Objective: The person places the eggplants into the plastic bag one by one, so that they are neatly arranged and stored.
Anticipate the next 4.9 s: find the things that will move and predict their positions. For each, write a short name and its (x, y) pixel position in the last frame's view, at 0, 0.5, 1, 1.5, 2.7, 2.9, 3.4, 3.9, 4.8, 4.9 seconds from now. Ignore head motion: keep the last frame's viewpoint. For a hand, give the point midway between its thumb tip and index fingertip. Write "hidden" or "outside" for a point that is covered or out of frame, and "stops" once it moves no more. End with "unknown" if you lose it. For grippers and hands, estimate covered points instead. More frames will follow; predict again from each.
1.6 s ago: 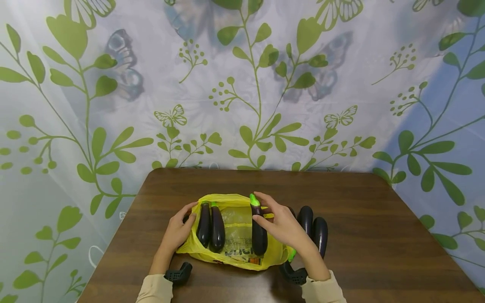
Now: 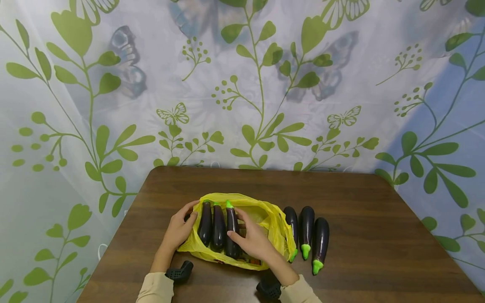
right hand: (234, 221) (233, 223) (233, 222) (237, 216) (271, 201) (277, 199) (292, 198) (305, 199) (313, 209) (314, 210)

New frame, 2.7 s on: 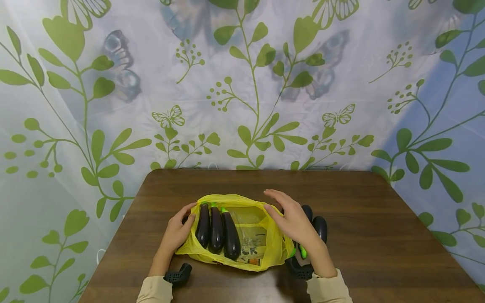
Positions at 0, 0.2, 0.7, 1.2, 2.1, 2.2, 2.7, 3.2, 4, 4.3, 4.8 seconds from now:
purple eggplant: (320, 231) (320, 231) (320, 231) (320, 231) (320, 231) (316, 241) (319, 232) (329, 243) (315, 248) (309, 240) (303, 236)
right hand: (268, 201) (274, 199) (289, 198) (301, 198) (311, 207) (311, 208) (313, 207) (314, 211) (313, 216) (312, 215) (310, 212)

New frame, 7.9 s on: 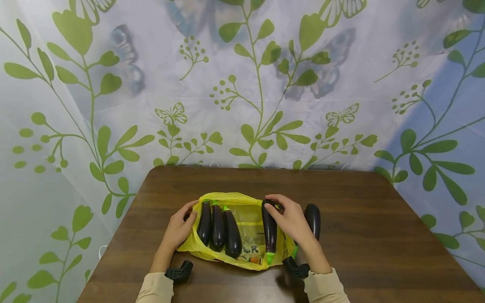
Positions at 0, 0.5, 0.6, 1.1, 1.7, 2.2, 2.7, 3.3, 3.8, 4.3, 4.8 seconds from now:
purple eggplant: (270, 230) (260, 228) (257, 229) (248, 237) stops
right hand: (269, 203) (261, 202) (258, 204) (248, 214) (251, 213) (262, 205) (275, 200) (288, 198) (296, 199) (297, 203) (301, 204)

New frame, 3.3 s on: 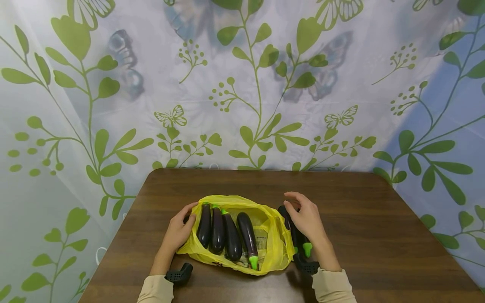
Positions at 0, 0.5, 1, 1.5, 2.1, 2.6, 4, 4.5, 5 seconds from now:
right hand: (288, 200) (296, 201) (297, 204) (300, 205) stops

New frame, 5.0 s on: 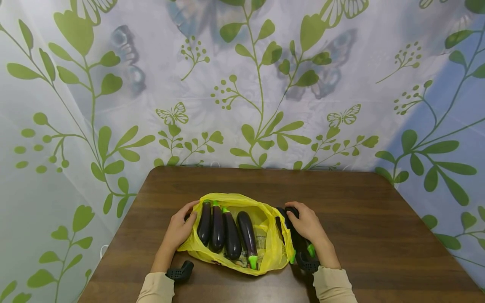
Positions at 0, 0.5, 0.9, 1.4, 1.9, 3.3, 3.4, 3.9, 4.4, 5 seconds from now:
purple eggplant: (300, 231) (300, 231) (299, 230) (299, 230) (299, 231) (300, 229) (300, 227) (294, 221) (279, 226) (266, 233)
right hand: (291, 210) (290, 210) (289, 210) (288, 210) (287, 211) (289, 207) (290, 205) (288, 200) (272, 203) (257, 212)

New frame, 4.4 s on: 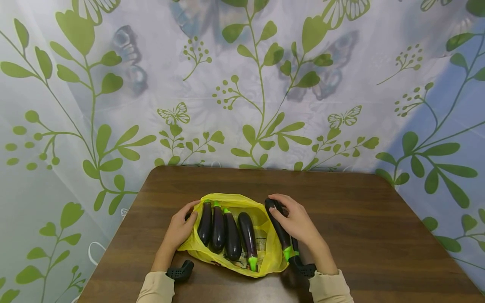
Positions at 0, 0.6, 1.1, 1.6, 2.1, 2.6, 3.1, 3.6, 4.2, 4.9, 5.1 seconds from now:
purple eggplant: (280, 227) (267, 234) (260, 237) stops
purple eggplant: (291, 237) (291, 237) (291, 237) (291, 237) (291, 237) (291, 237) (294, 235) (294, 224) (272, 232) stops
right hand: (272, 204) (258, 213) (253, 215) (254, 215) (264, 207) (286, 206) (288, 214) (292, 199) (267, 208) (270, 212) (269, 213)

